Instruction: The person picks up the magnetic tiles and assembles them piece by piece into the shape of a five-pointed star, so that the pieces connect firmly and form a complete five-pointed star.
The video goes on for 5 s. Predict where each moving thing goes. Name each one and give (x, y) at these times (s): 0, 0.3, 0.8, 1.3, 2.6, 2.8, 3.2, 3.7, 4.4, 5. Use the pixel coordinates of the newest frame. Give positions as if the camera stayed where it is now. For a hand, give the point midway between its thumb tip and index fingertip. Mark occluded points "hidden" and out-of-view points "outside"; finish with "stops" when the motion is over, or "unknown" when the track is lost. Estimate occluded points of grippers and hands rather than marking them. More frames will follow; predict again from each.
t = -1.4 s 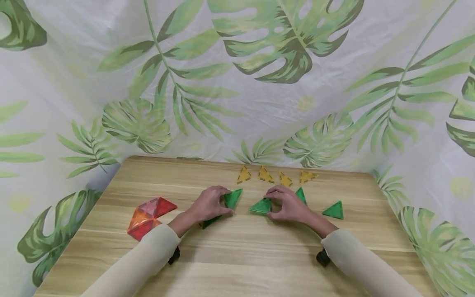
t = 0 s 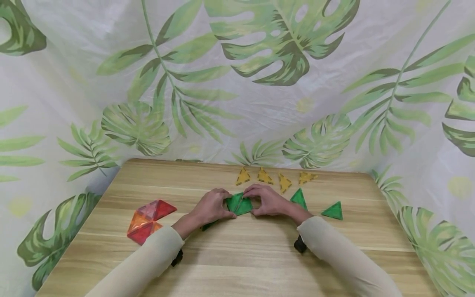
yellow triangular tile: (243, 177) (243, 177) (243, 177) (243, 177) (243, 177) (243, 177) (243, 177) (242, 176) (238, 177) (234, 177)
left hand: (226, 206) (225, 207) (226, 204) (231, 185) (238, 179) (238, 178) (236, 177) (233, 176) (228, 176) (228, 178)
right hand: (238, 203) (236, 201) (239, 198) (262, 195) (291, 201) (290, 202) (291, 204) (291, 204) stops

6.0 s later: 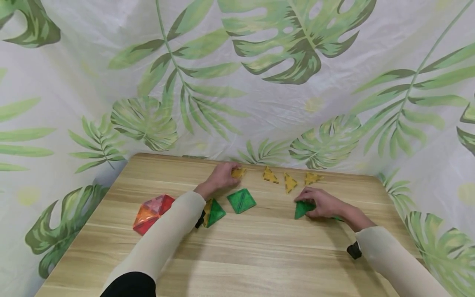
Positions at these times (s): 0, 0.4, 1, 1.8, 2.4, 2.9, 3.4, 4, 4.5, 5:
green triangular tile: (302, 209) (302, 210) (305, 204) (300, 205) (295, 207) (295, 210) (291, 214) (285, 216) stops
yellow triangular tile: (238, 173) (247, 180) (268, 207) (275, 223) (274, 222) (273, 219) stops
left hand: (232, 173) (241, 180) (262, 208) (267, 223) (265, 219) (265, 214) (263, 215) (264, 214) (263, 196) (259, 178)
right hand: (290, 207) (291, 208) (297, 205) (291, 206) (286, 207) (286, 207) (283, 211) (277, 214) (278, 205) (283, 187)

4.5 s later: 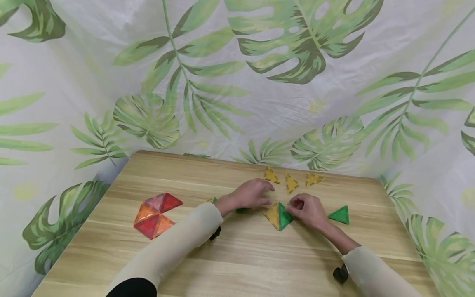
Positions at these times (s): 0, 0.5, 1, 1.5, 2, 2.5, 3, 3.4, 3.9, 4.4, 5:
yellow triangular tile: (271, 175) (271, 175) (273, 177) (269, 179) (265, 181) (265, 181) (263, 183) stops
yellow triangular tile: (291, 183) (291, 183) (291, 184) (290, 184) (287, 184) (283, 184) (276, 185) (273, 184) stops
left hand: (264, 196) (260, 178) (264, 178) (261, 182) (258, 185) (259, 183) (256, 186) (257, 187) (259, 186) (283, 185) (300, 191)
right hand: (279, 205) (284, 188) (281, 187) (279, 188) (276, 189) (273, 188) (265, 189) (261, 189) (269, 189) (303, 194) (322, 212)

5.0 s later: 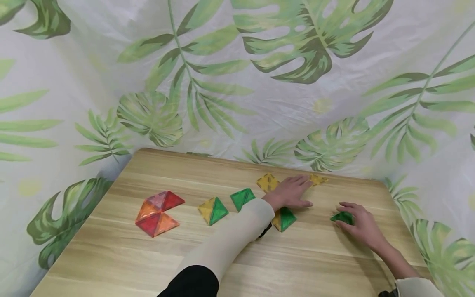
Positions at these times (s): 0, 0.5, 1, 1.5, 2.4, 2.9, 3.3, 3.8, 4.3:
green triangular tile: (343, 218) (344, 219) (343, 219) (344, 223) (343, 225) (343, 225) (339, 221) (327, 212) (317, 207)
yellow triangular tile: (316, 180) (316, 180) (318, 180) (314, 188) (312, 200) (312, 201) (309, 201) (299, 199) (298, 200)
right hand: (325, 214) (327, 217) (327, 216) (329, 221) (328, 221) (326, 222) (322, 219) (312, 212) (302, 207)

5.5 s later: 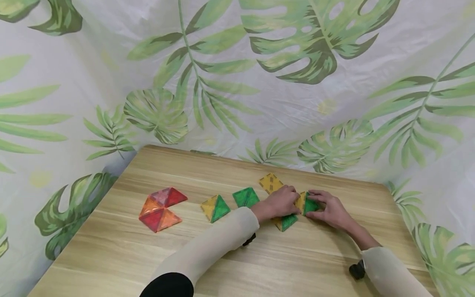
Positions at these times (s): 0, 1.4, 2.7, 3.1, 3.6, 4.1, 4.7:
red and orange joined tile assembly: (162, 208) (162, 208) (162, 208) (165, 212) (166, 226) (180, 246) (218, 257)
left hand: (290, 203) (212, 191) (169, 199) (169, 201) (168, 213) (176, 231) (207, 244)
right hand: (297, 205) (248, 223) (162, 248) (156, 247) (169, 260) (191, 272) (232, 273)

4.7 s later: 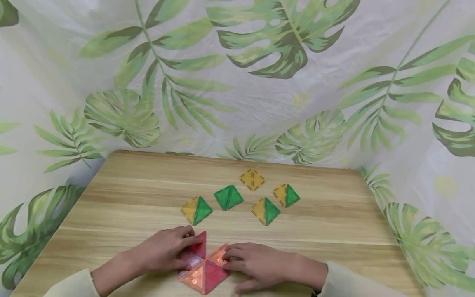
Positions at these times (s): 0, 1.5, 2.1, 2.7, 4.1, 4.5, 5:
red and orange joined tile assembly: (203, 262) (230, 249) (230, 250) (231, 246) (235, 244) (235, 239) (235, 239)
left hand: (191, 250) (214, 237) (209, 243) (210, 240) (216, 236) (217, 232) (218, 231)
right hand: (219, 276) (234, 237) (235, 236) (234, 235) (234, 230) stops

